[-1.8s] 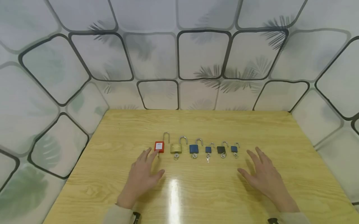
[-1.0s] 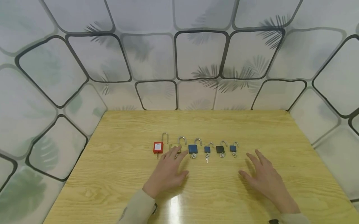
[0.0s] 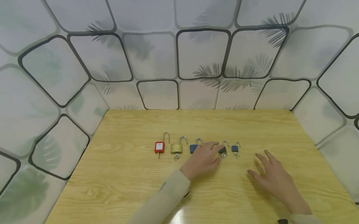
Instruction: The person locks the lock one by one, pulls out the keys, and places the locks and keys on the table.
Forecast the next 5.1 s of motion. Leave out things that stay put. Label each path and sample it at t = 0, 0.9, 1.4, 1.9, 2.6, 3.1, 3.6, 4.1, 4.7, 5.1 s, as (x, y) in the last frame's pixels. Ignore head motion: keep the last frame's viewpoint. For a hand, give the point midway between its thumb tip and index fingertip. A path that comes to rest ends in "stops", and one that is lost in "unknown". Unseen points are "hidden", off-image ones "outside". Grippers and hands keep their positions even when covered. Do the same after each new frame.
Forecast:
small blue padlock: (235, 149) (235, 148) hidden hidden (238, 160) (235, 162) (229, 154) (209, 156) (199, 158) (204, 156)
small silver key with ring: (236, 155) hidden hidden hidden hidden hidden hidden (209, 165) (200, 166) (205, 165)
left hand: (222, 152) (238, 155) (236, 159) (235, 161) (233, 161) (232, 163) (231, 156) (212, 159) (201, 161) (206, 159)
right hand: (251, 163) (250, 162) (250, 163) (250, 163) (251, 162) (251, 162) (245, 157) (228, 156) (208, 159) (209, 155)

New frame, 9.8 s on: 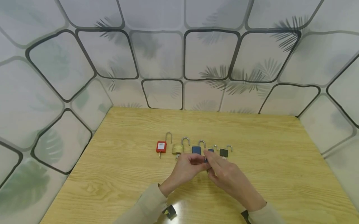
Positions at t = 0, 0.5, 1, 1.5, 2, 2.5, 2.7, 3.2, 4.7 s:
right hand: (209, 160) (208, 159) (208, 158) (208, 159) (207, 161) (208, 162) (208, 162) (211, 159) (207, 168)

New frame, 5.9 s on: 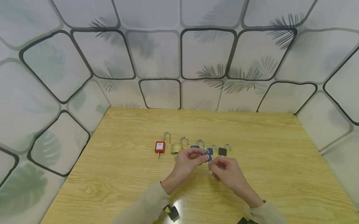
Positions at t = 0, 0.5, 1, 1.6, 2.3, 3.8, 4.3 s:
small blue padlock: (208, 157) (207, 157) (202, 151) (191, 147) (205, 150) (238, 149) (238, 149)
small silver key with ring: (210, 163) (210, 163) (210, 162) (232, 159) (238, 160) stops
left hand: (207, 155) (207, 154) (201, 149) (192, 142) (207, 149) (242, 147) (231, 143)
right hand: (209, 167) (210, 167) (210, 168) (233, 163) (240, 165) (240, 161) (242, 161)

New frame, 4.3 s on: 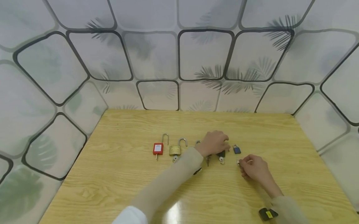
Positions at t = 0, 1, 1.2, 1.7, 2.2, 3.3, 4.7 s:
black padlock: (222, 153) (222, 147) (219, 144) (212, 147) (218, 153) stops
silver key with ring: (222, 160) hidden hidden (211, 157) (216, 163) stops
left hand: (229, 144) (223, 151) (221, 147) (214, 150) (218, 156) stops
right hand: (241, 162) (242, 153) (241, 145) (225, 144) (222, 142) (220, 147) (219, 151)

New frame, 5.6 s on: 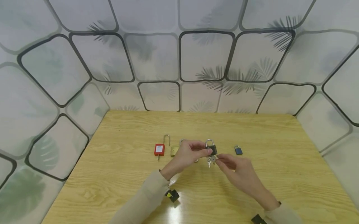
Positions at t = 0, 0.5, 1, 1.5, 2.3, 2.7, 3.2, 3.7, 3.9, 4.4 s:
black padlock: (211, 150) (211, 151) (211, 151) (212, 147) (205, 145) (205, 148) (209, 148) (221, 147) (222, 148) (224, 149)
silver key with ring: (214, 159) (211, 159) (212, 160) (214, 160) (226, 162) (225, 164) stops
left hand: (211, 151) (211, 150) (211, 150) (211, 147) (204, 145) (204, 148) (209, 148) (221, 142) (226, 143) (227, 145)
right hand: (216, 159) (209, 160) (210, 161) (214, 160) (228, 167) (229, 168) (233, 162) (243, 158) (244, 159) (249, 157)

